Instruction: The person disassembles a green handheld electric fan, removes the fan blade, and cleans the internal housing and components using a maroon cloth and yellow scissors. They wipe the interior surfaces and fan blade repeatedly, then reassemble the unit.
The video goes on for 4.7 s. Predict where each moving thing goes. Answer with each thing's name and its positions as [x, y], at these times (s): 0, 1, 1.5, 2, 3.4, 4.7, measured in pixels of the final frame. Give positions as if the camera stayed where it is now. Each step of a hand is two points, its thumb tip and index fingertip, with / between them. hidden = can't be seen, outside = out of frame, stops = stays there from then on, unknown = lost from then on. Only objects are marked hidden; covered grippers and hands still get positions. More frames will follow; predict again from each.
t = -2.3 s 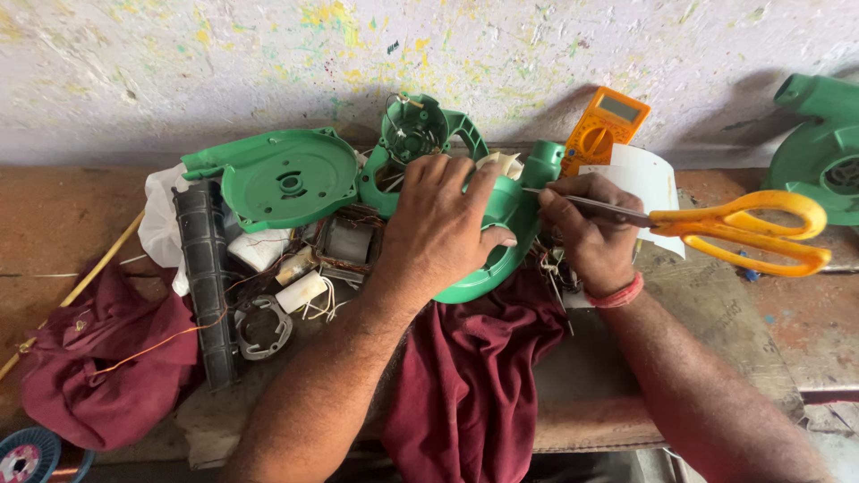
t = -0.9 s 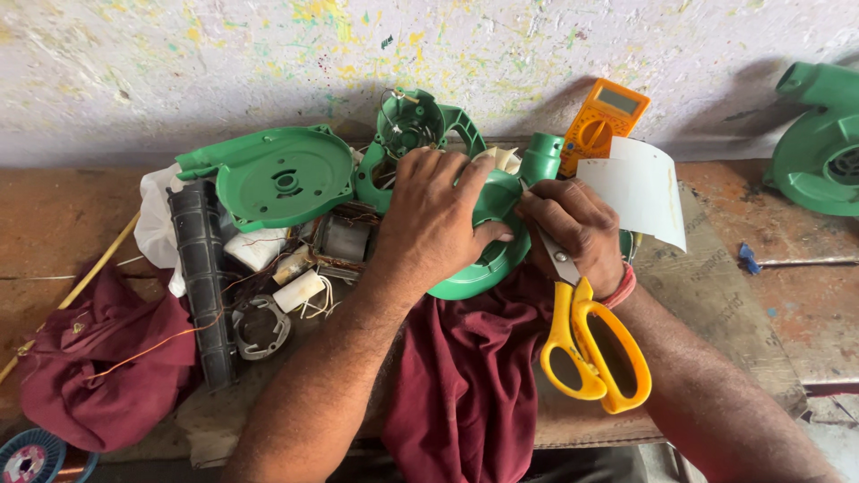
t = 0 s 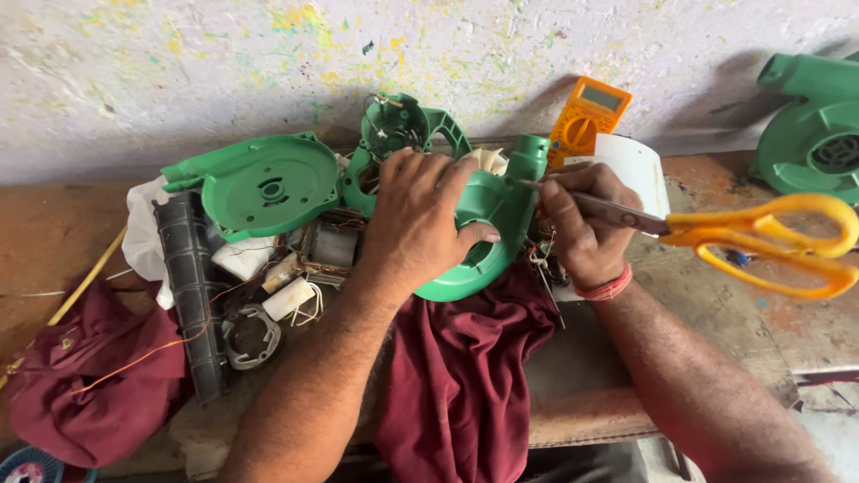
yellow-handled scissors: [691, 229] [621, 272] [606, 284] [590, 287] [613, 269] [578, 289]
right hand: [551, 186]/[553, 188] [521, 200]/[529, 193] [521, 199]/[529, 194] [522, 205]/[525, 195] [521, 205]/[530, 191] [517, 213]/[525, 206]

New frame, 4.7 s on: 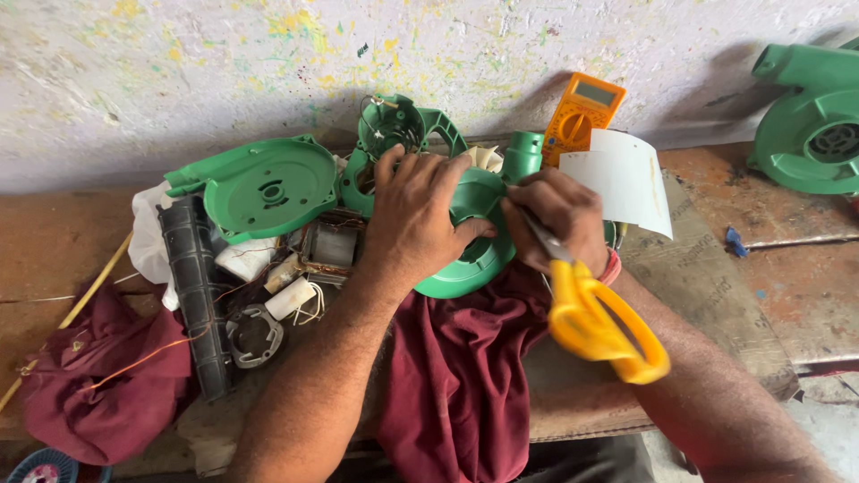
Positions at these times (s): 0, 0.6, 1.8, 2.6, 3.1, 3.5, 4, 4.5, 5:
yellow-handled scissors: [572, 278] [731, 212] [697, 226] [776, 193] [789, 196] [798, 203] outside [738, 195] [805, 256]
green fan housing half with intake grille: [463, 227] [504, 235] [459, 215] [471, 228] [475, 231] [477, 232] [483, 233] [468, 220] [450, 212]
left hand: [492, 232]/[468, 159] [518, 279]/[492, 210] [504, 322]/[479, 313] [525, 242]/[498, 164] [528, 247]/[499, 169] [529, 249]/[503, 169] [535, 255]/[510, 162] [506, 257]/[487, 152] [453, 209]/[465, 137]
right hand: [509, 205]/[517, 198] [613, 145]/[592, 140] [534, 195]/[510, 179] [544, 182]/[545, 170] [542, 185]/[549, 183] [542, 191]/[548, 187] [679, 121]/[660, 131] [708, 214]/[723, 197] [552, 297]/[559, 291]

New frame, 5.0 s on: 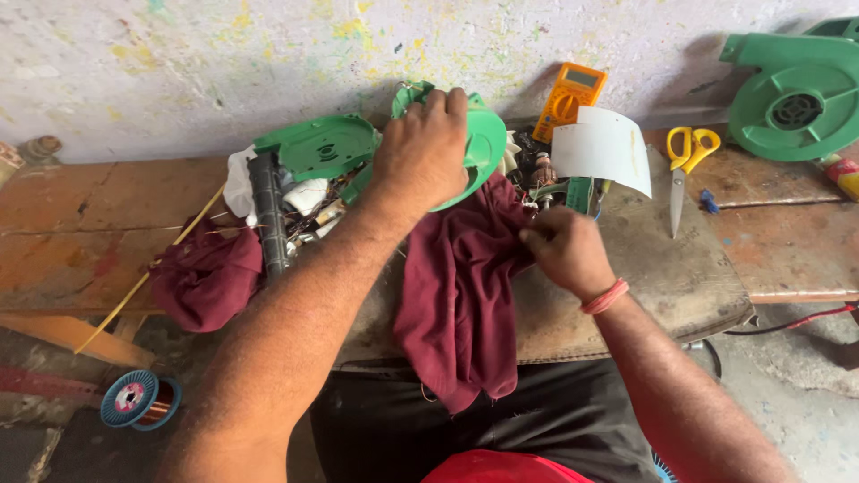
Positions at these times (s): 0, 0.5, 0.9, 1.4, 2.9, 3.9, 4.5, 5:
green fan housing half with intake grille: [443, 156] [462, 205] [460, 206] [463, 209] [462, 209] [459, 203] [458, 210] [451, 207]
maroon cloth: [459, 294] [470, 311] [474, 311] [478, 315] [477, 315] [477, 304] [482, 307] [481, 315]
left hand: [445, 154]/[451, 100] [488, 196]/[488, 158] [482, 211]/[483, 140] [479, 206]/[487, 104] [474, 197]/[510, 95] [491, 211]/[476, 145] [489, 213]/[469, 156] [476, 227]/[460, 159]
right hand: [526, 229]/[534, 227] [513, 173]/[512, 158] [510, 162]/[506, 152] [506, 168]/[502, 157] [511, 173]/[500, 158] [512, 166]/[503, 176] [494, 154]/[504, 167] [487, 191]/[493, 182]

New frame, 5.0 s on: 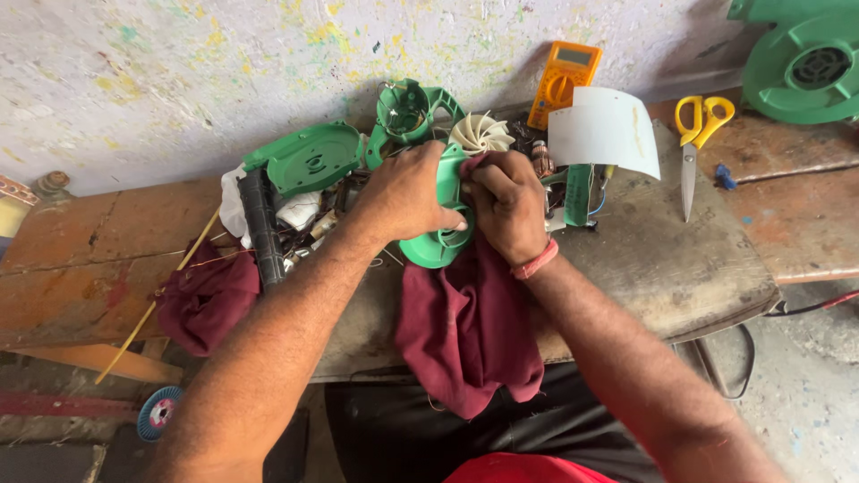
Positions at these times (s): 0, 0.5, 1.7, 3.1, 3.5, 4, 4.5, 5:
green fan housing half with intake grille: [435, 205] [438, 204] [463, 205] [461, 202] [451, 197] [454, 198] [453, 191] [452, 185]
left hand: [462, 223]/[440, 155] [452, 188]/[429, 158] [467, 181]/[467, 155] [473, 175]/[502, 139] [466, 179]/[486, 131] [450, 187]/[470, 159] [453, 222]/[489, 183] [444, 202]/[459, 162]
right hand: [468, 186]/[472, 177] [482, 218]/[480, 208] [485, 240]/[475, 223] [519, 229]/[501, 199] [469, 262]/[449, 210] [475, 261]/[458, 215] [484, 256]/[467, 221] [475, 251]/[473, 192]

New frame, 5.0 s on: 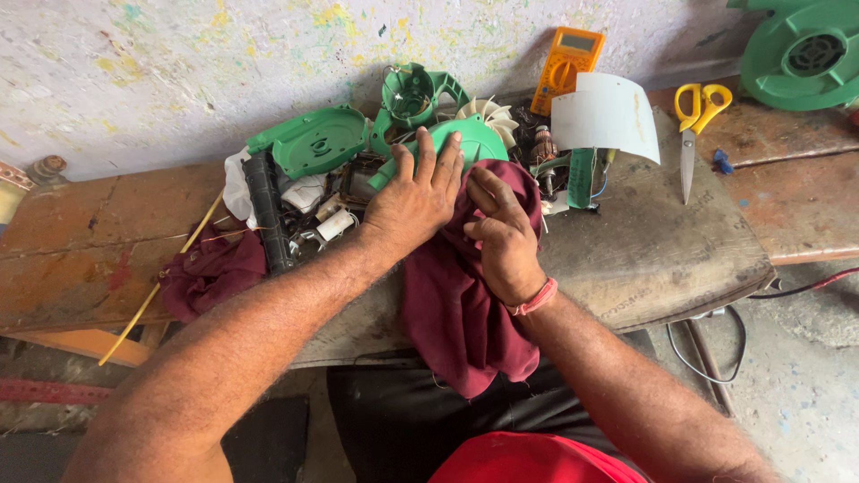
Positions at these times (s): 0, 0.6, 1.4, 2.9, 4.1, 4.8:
green fan housing half with intake grille: [450, 172] [457, 171] [462, 174] [461, 183] [456, 181] [468, 178]
left hand: [442, 189]/[457, 149] [446, 185]/[466, 148] [464, 160]/[480, 134] [501, 150]/[495, 131] [496, 144]/[486, 123] [508, 127]/[512, 103]
right hand: [474, 237]/[471, 178] [488, 224]/[481, 202] [484, 209]/[488, 187] [485, 183]/[485, 169] [499, 168]/[496, 146] [460, 200]/[458, 198]

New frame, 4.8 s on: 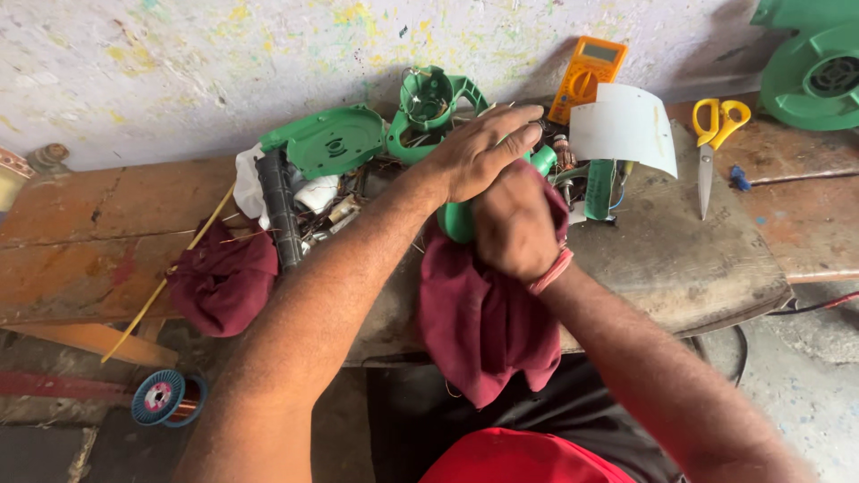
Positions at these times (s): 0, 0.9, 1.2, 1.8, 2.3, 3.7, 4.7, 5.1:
green fan housing half with intake grille: [485, 184] [479, 188] [480, 185] [481, 185] [465, 185] [474, 186] stops
left hand: [530, 135]/[531, 112] [524, 132]/[523, 120] [525, 133]/[526, 122] [509, 134]/[508, 64] [487, 132]/[488, 58] [501, 139]/[498, 58] [489, 144]/[496, 110] [481, 148]/[502, 127]
right hand: [478, 205]/[477, 203] [476, 225]/[476, 188] [477, 235]/[472, 217] [484, 178]/[509, 131] [467, 191]/[466, 153] [499, 147]/[503, 144] [491, 240]/[494, 203] [509, 215]/[516, 197]

